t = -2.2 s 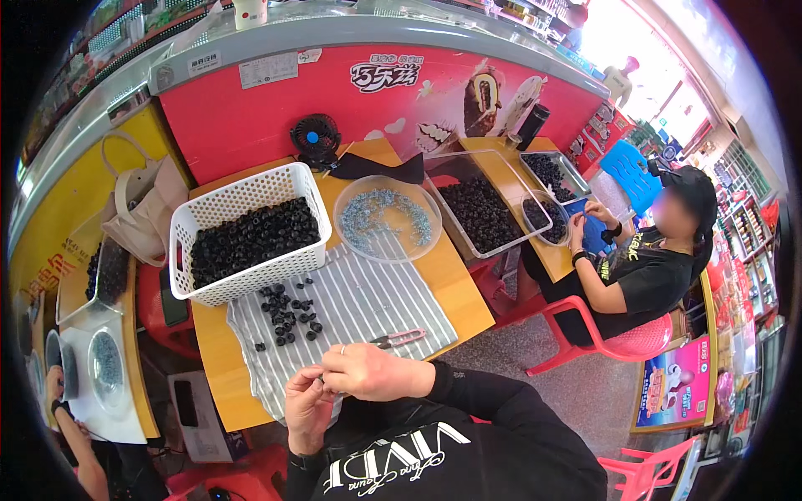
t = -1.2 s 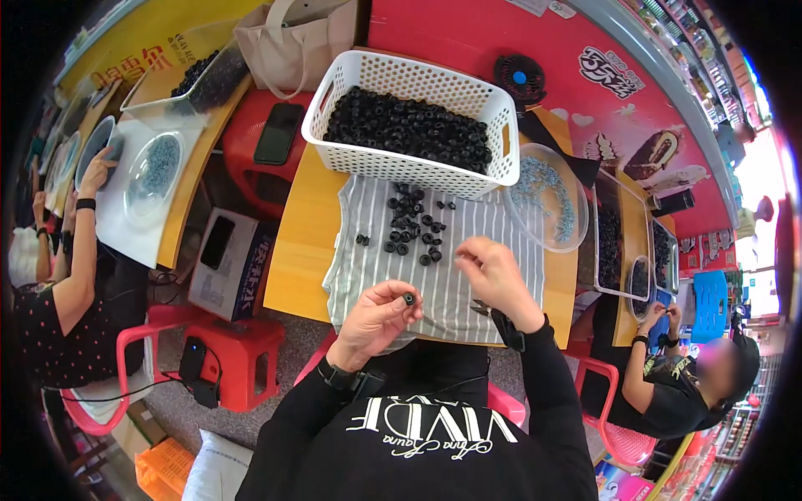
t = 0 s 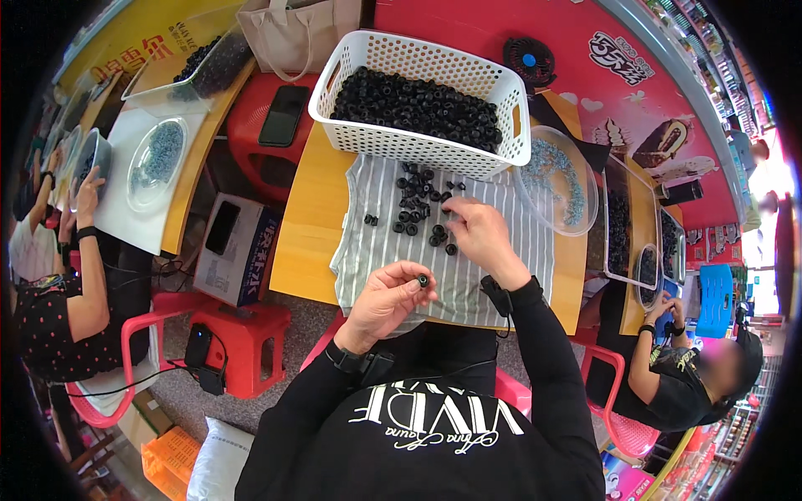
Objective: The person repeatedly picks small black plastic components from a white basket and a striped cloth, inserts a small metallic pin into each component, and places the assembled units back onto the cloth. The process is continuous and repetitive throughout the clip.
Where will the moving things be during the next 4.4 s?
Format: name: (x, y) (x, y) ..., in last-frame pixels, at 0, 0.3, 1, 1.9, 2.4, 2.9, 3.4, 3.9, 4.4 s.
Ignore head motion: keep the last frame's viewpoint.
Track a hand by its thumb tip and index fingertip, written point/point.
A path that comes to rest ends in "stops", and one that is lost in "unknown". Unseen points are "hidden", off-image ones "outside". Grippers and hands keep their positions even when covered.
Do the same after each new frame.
black plastic ring cap: (423, 281) (423, 280) (445, 293) stops
small black plastic insert: hidden (454, 205) (453, 295) (448, 294) (447, 294) hidden hidden hidden hidden
right hand: (452, 222)/(449, 209) (460, 224)/(463, 217) (459, 298)/(456, 291) (450, 299)/(453, 296) (449, 298)/(454, 301) (448, 299)/(445, 281) (444, 305)/(443, 284) (451, 300)/(456, 292) (445, 302)/(453, 298)

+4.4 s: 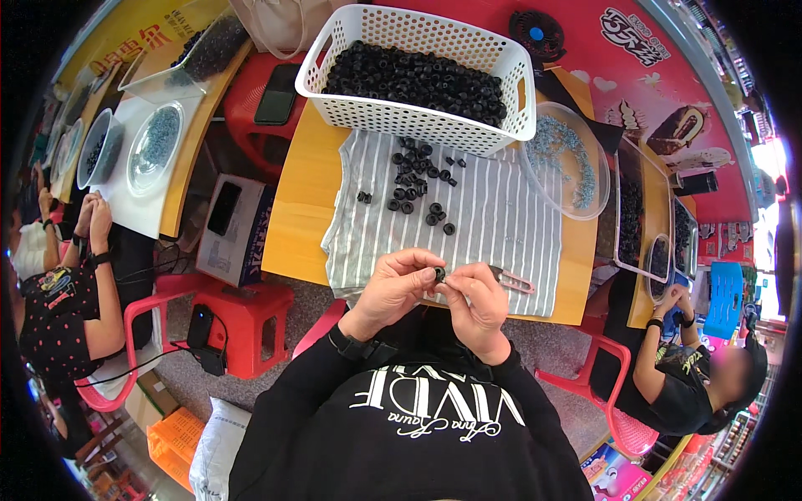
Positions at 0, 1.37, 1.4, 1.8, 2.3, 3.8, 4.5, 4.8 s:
black plastic ring cap: (439, 274) (442, 274) (441, 274) (441, 276) (442, 279) (442, 272) (453, 274) (458, 275)
left hand: (425, 273)/(438, 262) (431, 271)/(444, 262) (430, 272)/(443, 263) (430, 273)/(441, 266) (432, 280)/(441, 274) (432, 276)/(451, 258) (481, 322)/(488, 306) (475, 322)/(482, 307)
right hand: (441, 284)/(449, 281) (445, 286)/(452, 281) (444, 286)/(451, 282) (441, 286)/(453, 287) (441, 287)/(453, 289) (446, 288)/(443, 273) (437, 310)/(428, 298) (424, 309)/(418, 297)

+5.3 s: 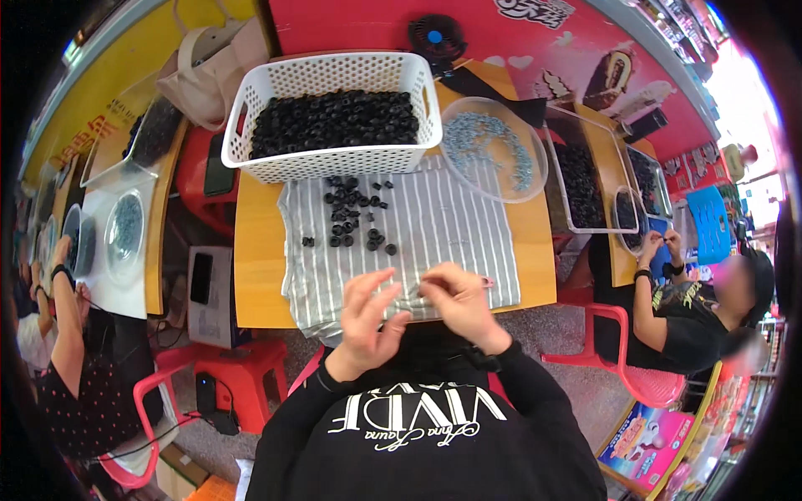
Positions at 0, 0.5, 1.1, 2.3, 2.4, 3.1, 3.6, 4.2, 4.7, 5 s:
black plastic ring cap: (391, 249) (391, 249) hidden (388, 295) (388, 293) (378, 284) (378, 281) (388, 283) (393, 288) (393, 289)
small black plastic insert: (381, 239) (381, 239) (381, 239) (381, 239) (381, 239) (403, 262) (406, 265) (402, 287) (397, 289) hidden
left hand: (408, 310)/(398, 284) (372, 279)/(376, 257) (384, 290)/(395, 276) (378, 292)/(389, 280) (376, 291)/(387, 278) (369, 289)/(380, 273) (368, 286)/(379, 273) (378, 286)/(387, 272) (384, 290)/(391, 277) (383, 291)/(392, 278)
right hand: (421, 288)/(422, 280) (521, 216)/(523, 199) (464, 245)/(464, 235) (396, 288)/(398, 283) (397, 281)/(399, 276) (411, 266)/(412, 256) (408, 271)/(408, 260) (406, 293)/(402, 283) (402, 296)/(402, 290) (402, 295)/(402, 290)

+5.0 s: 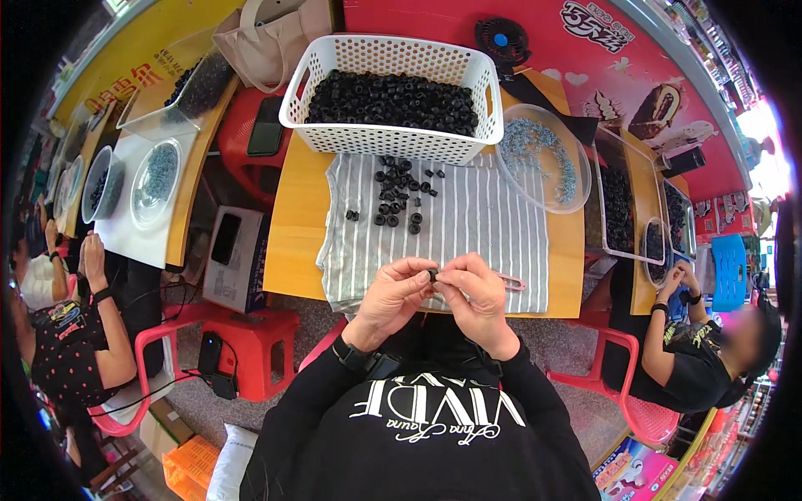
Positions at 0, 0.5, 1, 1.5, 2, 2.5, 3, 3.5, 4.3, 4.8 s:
black plastic ring cap: (432, 274) (434, 277) (436, 286) (436, 296) (436, 285) hidden hidden hidden hidden (430, 226)
left hand: (422, 275)/(432, 264) (423, 277)/(433, 265) (428, 286)/(435, 278) (430, 292)/(435, 287) (428, 283)/(437, 248) (455, 310)/(460, 277) (448, 315)/(456, 295) (448, 307)/(450, 277) (427, 284)/(424, 282) (412, 281)/(425, 269)
right hand: (440, 282)/(442, 277) (439, 285)/(445, 281) (435, 298)/(442, 287) (434, 309)/(441, 295) (435, 294)/(431, 275) (415, 299)/(416, 287) (404, 304)/(399, 289) (425, 298)/(423, 287) (460, 217)/(458, 202) (434, 233)/(432, 221)

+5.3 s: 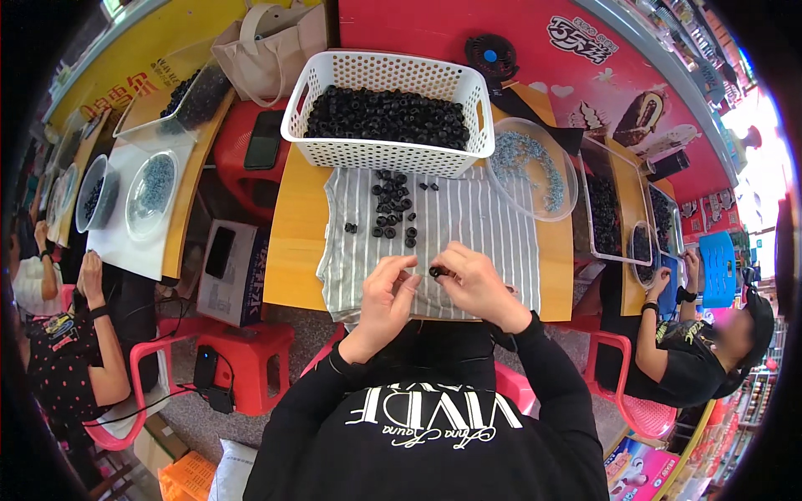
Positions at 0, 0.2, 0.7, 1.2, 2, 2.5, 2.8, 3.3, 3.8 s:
black plastic ring cap: (435, 271) (431, 271) (422, 272) (429, 278) (424, 279) (424, 279) (427, 281) stops
small black plastic insert: hidden hidden (448, 275) (448, 275) (448, 275) (448, 278) (433, 282) (433, 286) hidden
left hand: (416, 278)/(419, 262) (428, 280)/(434, 268) (418, 277)/(423, 262) (423, 282)/(430, 267) (417, 285)/(424, 270) (417, 284)/(426, 271) (418, 286)/(428, 271) stops
right hand: (444, 277)/(438, 267) (438, 290)/(435, 281) (489, 258)/(486, 248) (487, 259)/(487, 253) (467, 268)/(471, 264) (449, 287)/(451, 278) (436, 289)/(434, 280) (436, 292)/(437, 287) (435, 294)/(436, 292)

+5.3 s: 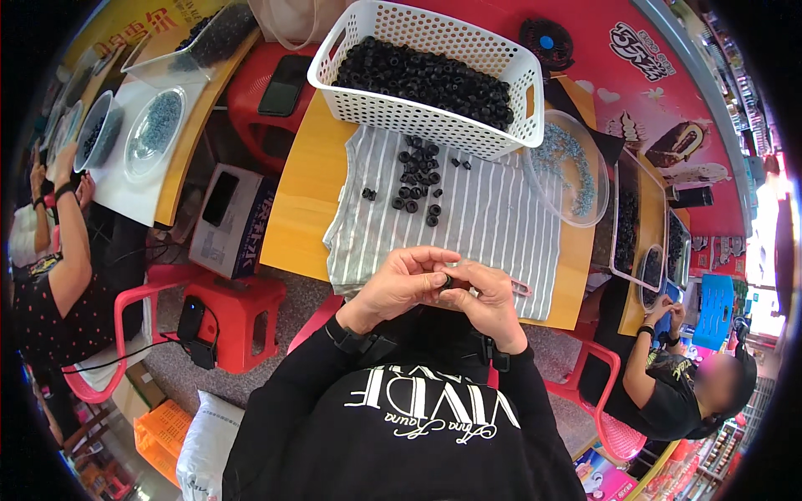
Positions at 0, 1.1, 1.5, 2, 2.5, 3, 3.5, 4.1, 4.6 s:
pile of black plastic components: (417, 173) (417, 173) (417, 173) (417, 173) (417, 173) (416, 175) (418, 195) (430, 203) (430, 203)
left hand: (443, 277)/(457, 256) (483, 317)/(488, 295) (477, 309)/(482, 292) (433, 272)/(440, 260) (417, 254)/(430, 247) (422, 262)/(433, 249) (428, 259)/(436, 249) (424, 245)/(435, 238) (414, 244)/(429, 237)
right hand: (441, 293)/(442, 271) (425, 298)/(426, 285) (420, 302)/(420, 289) (625, 250)/(633, 235) (477, 208)/(470, 180) (438, 191)/(426, 170) (438, 208)/(429, 184) (503, 231)/(500, 214) (481, 192)/(474, 176)

